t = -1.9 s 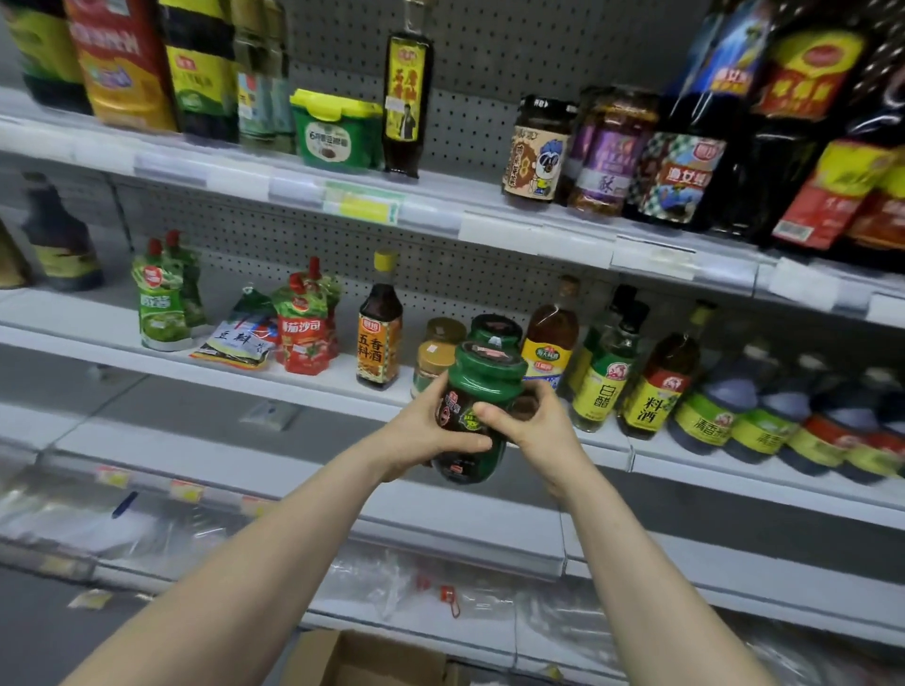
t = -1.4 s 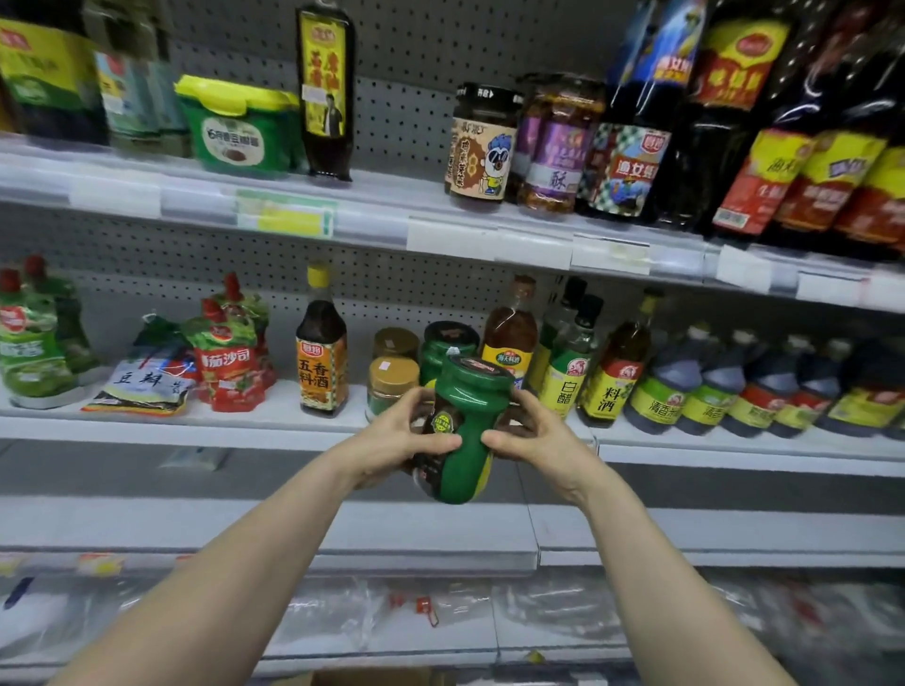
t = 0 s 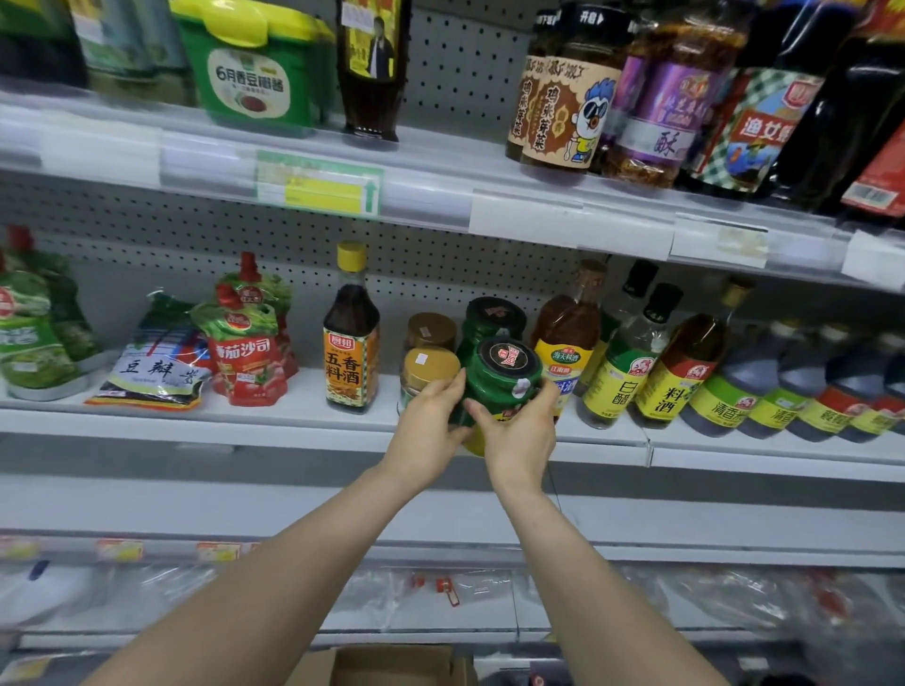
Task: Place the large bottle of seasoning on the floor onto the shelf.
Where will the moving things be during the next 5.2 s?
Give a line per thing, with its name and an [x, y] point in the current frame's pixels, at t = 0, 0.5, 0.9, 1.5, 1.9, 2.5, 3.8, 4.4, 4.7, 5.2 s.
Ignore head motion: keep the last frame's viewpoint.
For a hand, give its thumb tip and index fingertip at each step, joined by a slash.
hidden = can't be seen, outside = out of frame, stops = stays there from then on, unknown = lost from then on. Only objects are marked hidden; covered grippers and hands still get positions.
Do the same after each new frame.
green soybean paste jar: [498, 393] [498, 394] [490, 391] [492, 376] [491, 375] [482, 378] stops
left hand: [468, 429]/[465, 364] [466, 411]/[500, 349] [470, 405]/[490, 336] [469, 385]/[486, 326] [464, 386]/[484, 321] [497, 478]/[503, 415] outside outside outside outside
right hand: [466, 401]/[527, 378] [473, 403]/[521, 375] [476, 433]/[506, 407] [479, 412]/[503, 409] [486, 413]/[504, 407] [519, 464]/[529, 441] outside outside outside outside

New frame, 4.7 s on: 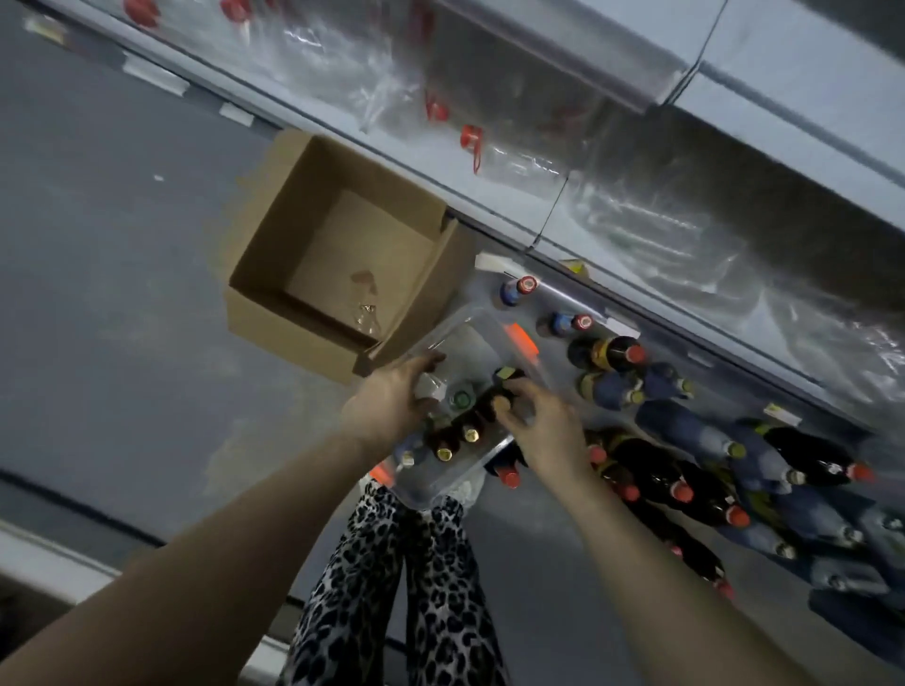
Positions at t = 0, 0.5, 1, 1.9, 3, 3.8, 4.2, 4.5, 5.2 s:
clear white vinegar bottle: [455, 397] [455, 397] [459, 385] [463, 360] [767, 297] hidden hidden hidden hidden
left hand: [432, 400]/[442, 353] [433, 407]/[439, 371] [449, 399]/[449, 365] [455, 394]/[451, 350] [735, 478]/[844, 167] unknown
right hand: [497, 413]/[503, 385] [469, 407]/[467, 376] [454, 388]/[457, 367] [481, 328]/[481, 321] outside unknown

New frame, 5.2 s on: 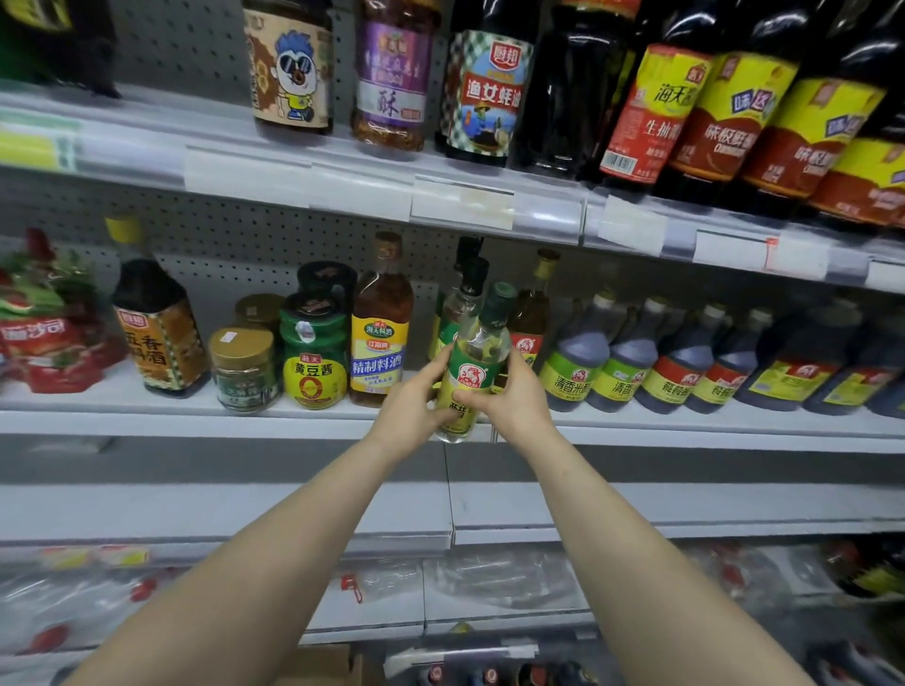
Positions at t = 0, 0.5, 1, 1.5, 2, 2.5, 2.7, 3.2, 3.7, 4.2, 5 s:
clear white vinegar bottle: [472, 368] [469, 364] [470, 360] [467, 355] [475, 364] [470, 358] [465, 351] [461, 343] [456, 335] stops
left hand: [453, 419]/[450, 341] [450, 417]/[444, 343] [462, 411]/[442, 333] [460, 404]/[439, 328] [459, 408]/[451, 346] [459, 399]/[451, 356] [454, 395]/[442, 347] [452, 385]/[441, 345] [449, 379]/[438, 346] [440, 424]/[432, 386] [480, 649]/[468, 617]
right hand: [454, 398]/[484, 352] [454, 394]/[477, 356] [459, 392]/[481, 348] [460, 403]/[478, 361] [455, 402]/[479, 365] [453, 397]/[473, 369] [449, 393]/[467, 366] [446, 382]/[462, 359] [443, 372]/[461, 355] [459, 408]/[479, 381] [510, 616]/[493, 580]

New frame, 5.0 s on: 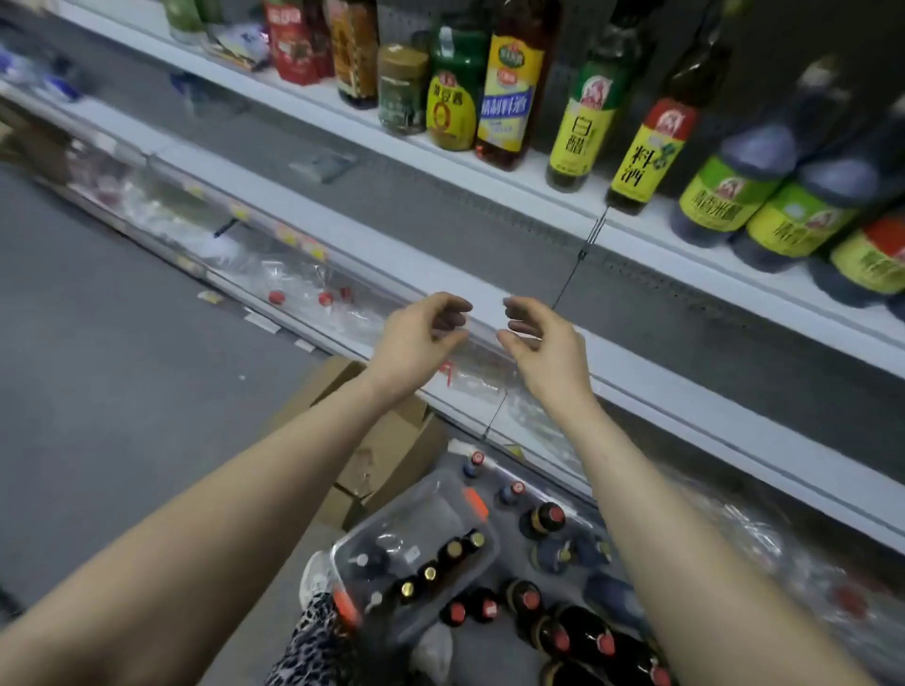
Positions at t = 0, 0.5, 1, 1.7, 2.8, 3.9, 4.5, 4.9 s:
green-labelled rice vinegar jug: [371, 562] [371, 562] [371, 562] [361, 558] [383, 521] [449, 377] [551, 271] [631, 233]
left hand: [466, 333]/[469, 310] [382, 466]/[385, 444] [352, 556]/[352, 530] [357, 582]/[349, 552] [379, 552]/[371, 507] [427, 423]/[436, 353] [523, 338]/[531, 239] [619, 300]/[624, 200]
right hand: [504, 332]/[505, 302] [419, 471]/[416, 446] [393, 554]/[389, 533] [371, 571]/[371, 546] [389, 497]/[388, 490] [422, 394]/[477, 343] [533, 288]/[584, 239] [630, 230]/[663, 192]

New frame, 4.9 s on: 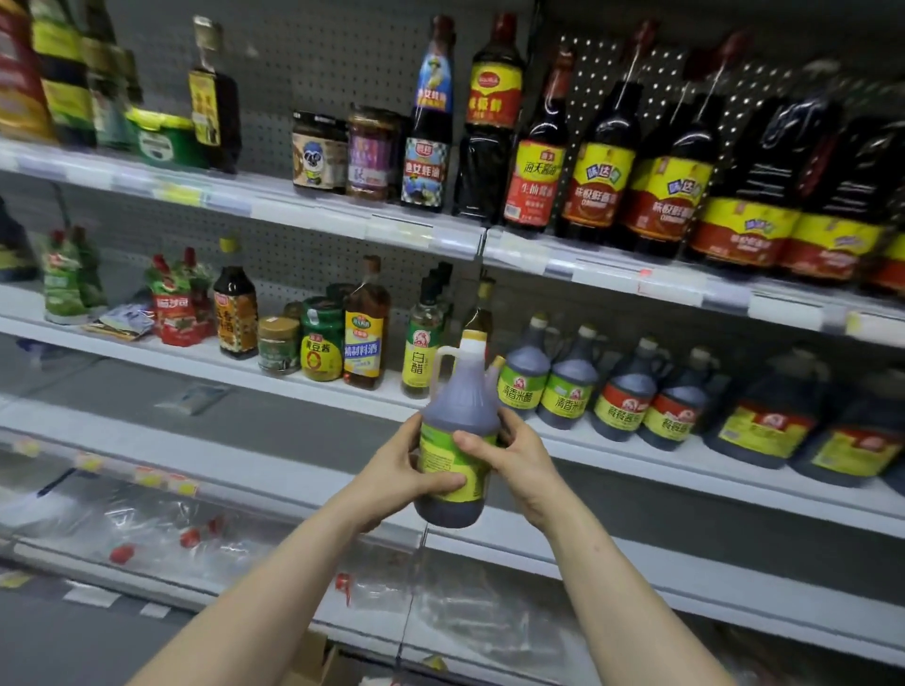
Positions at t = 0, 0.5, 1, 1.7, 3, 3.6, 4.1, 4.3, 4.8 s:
green-labelled rice vinegar jug: [458, 436] [479, 414] [499, 420] [557, 414] [535, 384] [528, 376] [526, 369] stops
left hand: [462, 482]/[449, 416] [473, 469]/[477, 409] [512, 479]/[495, 412] [542, 467]/[543, 417] [543, 429]/[507, 379] [536, 415]/[501, 369] [530, 405]/[506, 372] [528, 403]/[506, 371] [519, 432]/[505, 402]
right hand: [452, 439]/[470, 407] [462, 425]/[512, 410] [510, 440]/[529, 433] [546, 425]/[559, 403] [533, 407]/[544, 381] [525, 394]/[537, 375] [524, 387]/[536, 373] [524, 387]/[537, 373] [533, 421]/[541, 396]

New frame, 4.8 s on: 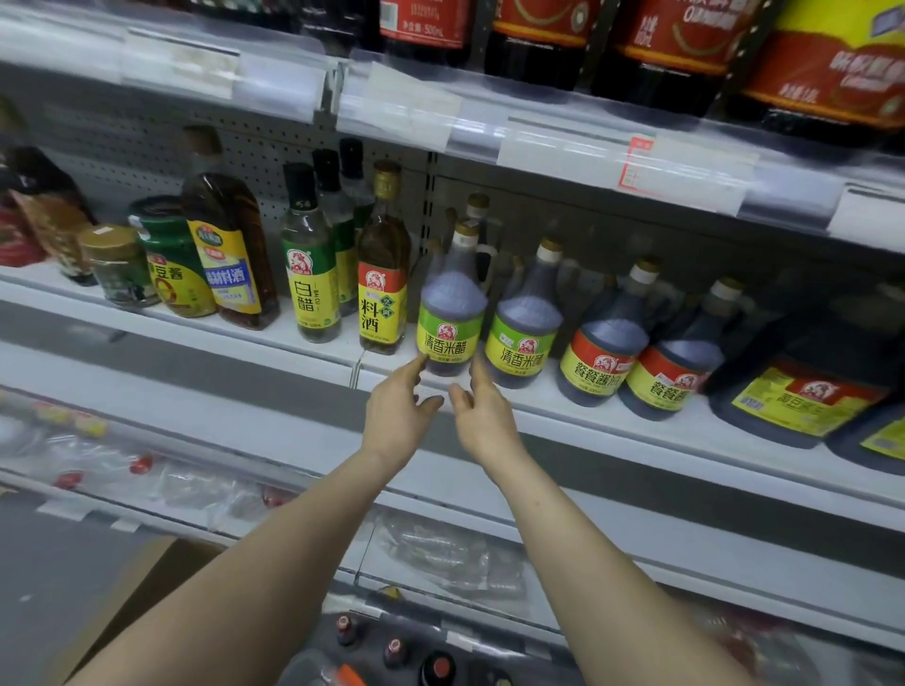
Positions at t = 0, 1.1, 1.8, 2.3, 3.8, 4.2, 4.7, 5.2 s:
green-labelled rice vinegar jug: hidden outside outside outside outside outside outside [223, 626]
left hand: [437, 398]/[423, 353] outside outside outside outside outside outside [117, 679]/[138, 634]
right hand: [456, 385]/[476, 345] outside outside outside outside outside outside/[157, 680] [218, 609]/[220, 604]

